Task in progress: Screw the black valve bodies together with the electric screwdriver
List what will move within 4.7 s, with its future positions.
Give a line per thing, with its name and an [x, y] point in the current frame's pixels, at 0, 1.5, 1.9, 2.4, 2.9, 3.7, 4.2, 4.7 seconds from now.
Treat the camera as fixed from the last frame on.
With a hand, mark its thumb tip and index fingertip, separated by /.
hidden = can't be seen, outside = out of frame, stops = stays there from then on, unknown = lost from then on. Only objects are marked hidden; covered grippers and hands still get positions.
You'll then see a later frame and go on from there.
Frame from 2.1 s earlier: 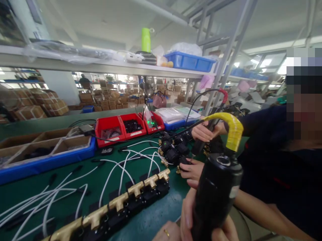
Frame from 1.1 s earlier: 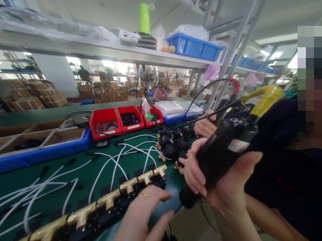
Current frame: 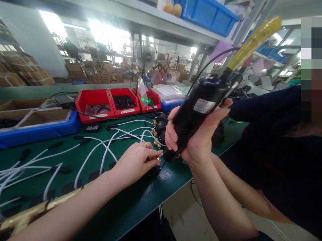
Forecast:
black electric screwdriver with yellow-taped cord: [195, 114] [190, 118] [169, 122] [161, 123] [160, 126] hidden hidden [157, 128]
left hand: [159, 161]/[162, 161] [157, 157]/[164, 157] [154, 156]/[161, 161] [151, 157]/[156, 162] [151, 158]/[158, 162] [141, 170]/[143, 170] stops
right hand: [230, 104]/[168, 120] [224, 103]/[168, 125] [191, 114]/[140, 136] [181, 120]/[137, 136] [187, 116]/[140, 137] unknown

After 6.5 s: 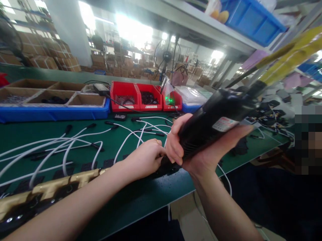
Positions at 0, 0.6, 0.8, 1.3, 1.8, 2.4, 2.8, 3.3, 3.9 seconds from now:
black electric screwdriver with yellow-taped cord: [211, 124] [223, 118] [227, 119] [209, 120] [209, 118] [204, 117] [209, 122] [215, 123] [200, 125]
left hand: [163, 157]/[168, 164] [165, 157]/[168, 162] [165, 157]/[169, 161] [163, 156]/[165, 165] [162, 158]/[167, 164] [163, 157]/[166, 164] [162, 158]/[164, 165] [155, 162]/[159, 162] [156, 165]/[157, 166]
right hand: [262, 112]/[176, 130] [249, 119]/[181, 124] [248, 113]/[185, 126] [237, 120]/[174, 132] [230, 120]/[179, 133] [232, 112]/[168, 125] [225, 125]/[175, 138] unknown

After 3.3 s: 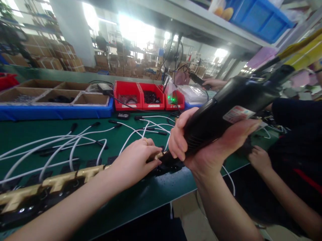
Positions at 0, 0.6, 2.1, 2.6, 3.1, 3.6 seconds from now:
black electric screwdriver with yellow-taped cord: [221, 116] [206, 119] [170, 123] [157, 126] [157, 123] [162, 120]

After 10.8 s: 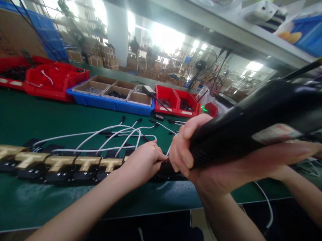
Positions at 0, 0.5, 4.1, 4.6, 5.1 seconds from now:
left hand: [164, 159]/[166, 170] [158, 167]/[160, 173] [147, 162]/[152, 174] [138, 171]/[144, 175] [139, 174]/[145, 180]

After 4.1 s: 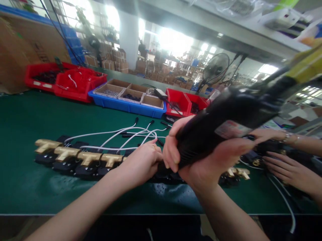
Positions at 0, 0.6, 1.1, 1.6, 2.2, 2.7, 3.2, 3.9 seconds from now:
left hand: [160, 160]/[165, 170] [155, 166]/[159, 171] [156, 169]/[160, 175] [149, 164]/[151, 170] [147, 163]/[150, 176] [147, 164]/[153, 176] [146, 163]/[150, 172] [146, 170]/[150, 175]

